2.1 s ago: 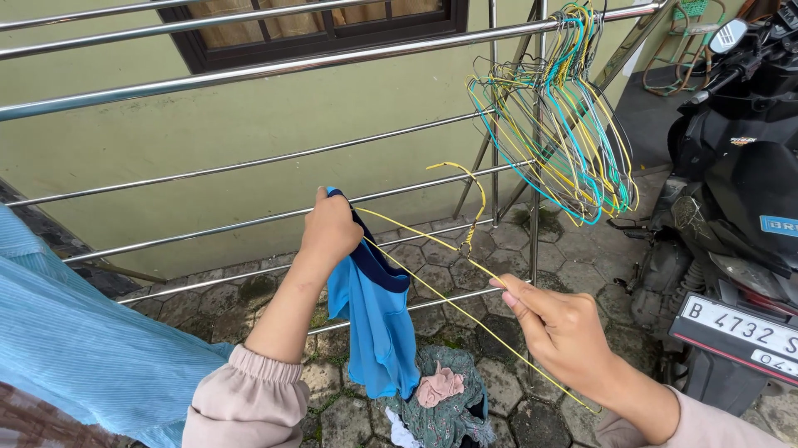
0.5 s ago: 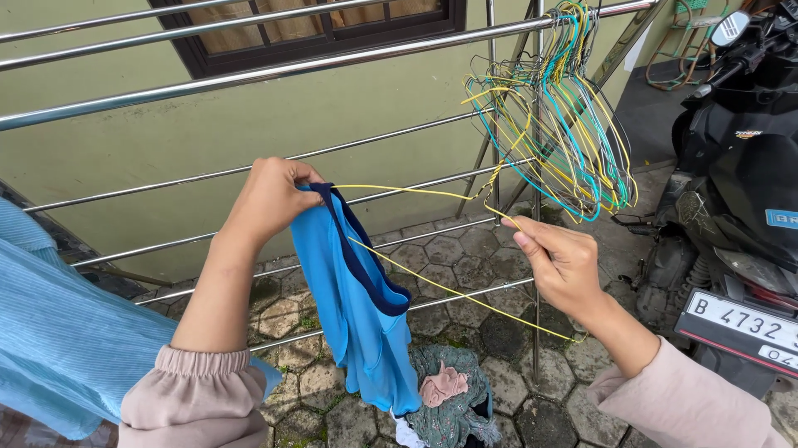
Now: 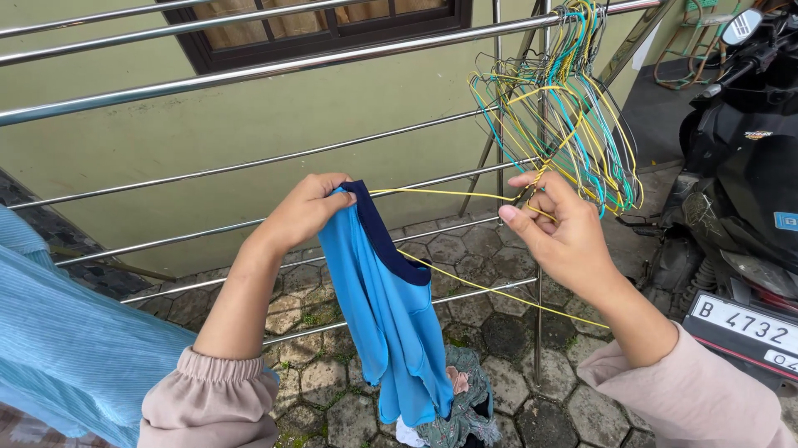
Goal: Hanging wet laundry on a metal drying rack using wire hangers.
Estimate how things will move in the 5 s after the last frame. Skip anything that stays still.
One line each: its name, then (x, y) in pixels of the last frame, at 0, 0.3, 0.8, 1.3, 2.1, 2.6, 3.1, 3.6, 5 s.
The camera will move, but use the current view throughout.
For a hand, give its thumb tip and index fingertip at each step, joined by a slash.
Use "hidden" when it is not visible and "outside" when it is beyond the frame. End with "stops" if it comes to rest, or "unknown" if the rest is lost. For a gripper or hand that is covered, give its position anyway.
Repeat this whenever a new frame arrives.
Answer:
blue long-sleeved shirt with navy collar: (389, 305) (395, 303) (379, 301) (382, 301) (367, 302) (375, 313) (373, 310) (351, 280) (340, 262)
yellow wire hanger: (509, 209) (516, 198) (513, 191) (454, 201) (436, 197) (436, 199) (416, 187) (390, 163) (314, 121)
left hand: (352, 193)/(358, 204) (370, 213)/(368, 220) (348, 190)/(361, 188) (393, 191)/(405, 185) (384, 201)/(396, 195) (381, 203)/(391, 197) (369, 194)/(376, 189) (344, 181)/(349, 174) (272, 152)/(279, 149)
right hand: (515, 206)/(514, 186) (521, 164)/(511, 186) (519, 161)/(511, 184) (455, 175)/(449, 197) (438, 179)/(435, 196) (439, 180)/(435, 185) (440, 203)/(428, 200) (399, 256)/(395, 229) (431, 231)/(442, 225)

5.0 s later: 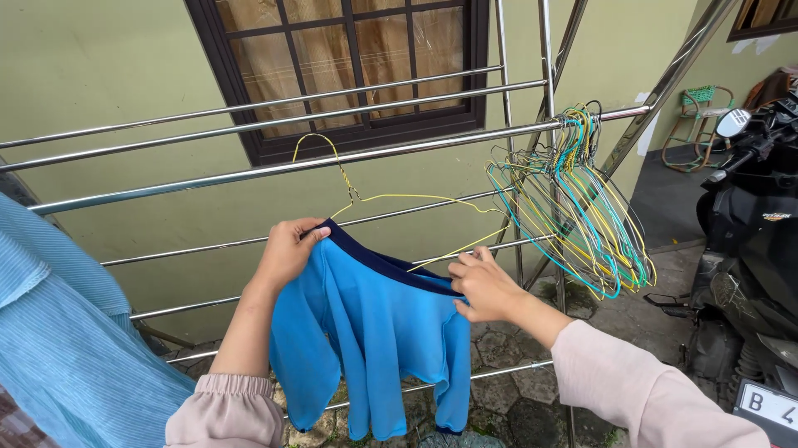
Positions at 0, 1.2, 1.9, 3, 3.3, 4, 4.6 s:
blue long-sleeved shirt with navy collar: (372, 326) (388, 273) (403, 277) (408, 285) (405, 291) (410, 284) (415, 287)
yellow wire hanger: (358, 204) (314, 130) (344, 155) (388, 152) (386, 157) (413, 147) (411, 149)
left hand: (322, 228)/(328, 226) (274, 165)/(278, 160) (303, 184)/(304, 174) (348, 176)/(352, 172) (347, 181)/(350, 176) (312, 195)/(316, 198) (315, 196)/(316, 193)
right hand: (455, 301)/(465, 295) (507, 163)/(509, 157) (511, 158)/(521, 164) (448, 158)/(435, 157) (458, 161)/(449, 169) (481, 153)/(471, 162) (475, 154)/(467, 163)

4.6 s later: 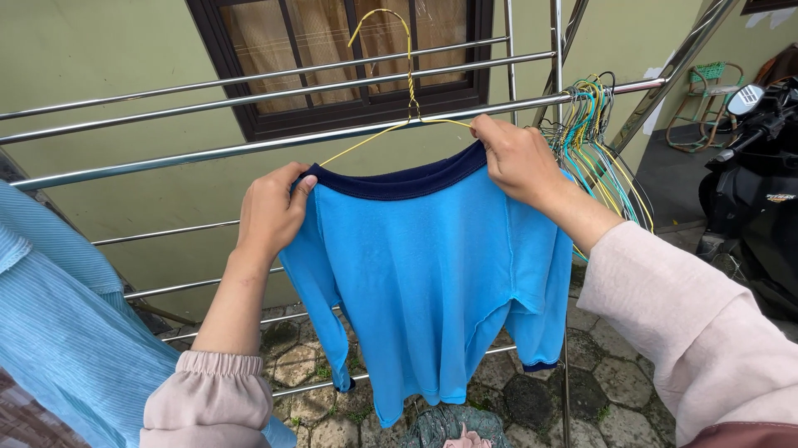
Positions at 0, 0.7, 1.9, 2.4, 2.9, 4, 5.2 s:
blue long-sleeved shirt with navy collar: (418, 271) (397, 271) (228, 206) (221, 203) (214, 201) (110, 204) (110, 204)
yellow wire hanger: (415, 122) (359, 102) outside outside outside hidden hidden
left hand: (311, 174)/(312, 171) (258, 173)/(260, 167) (42, 200)/outside (88, 216)/(74, 184) (139, 216)/(117, 174) (345, 301)/(286, 258) (395, 343)/(389, 309)
right hand: (485, 129)/(476, 138) (446, 102)/(420, 90) outside unknown

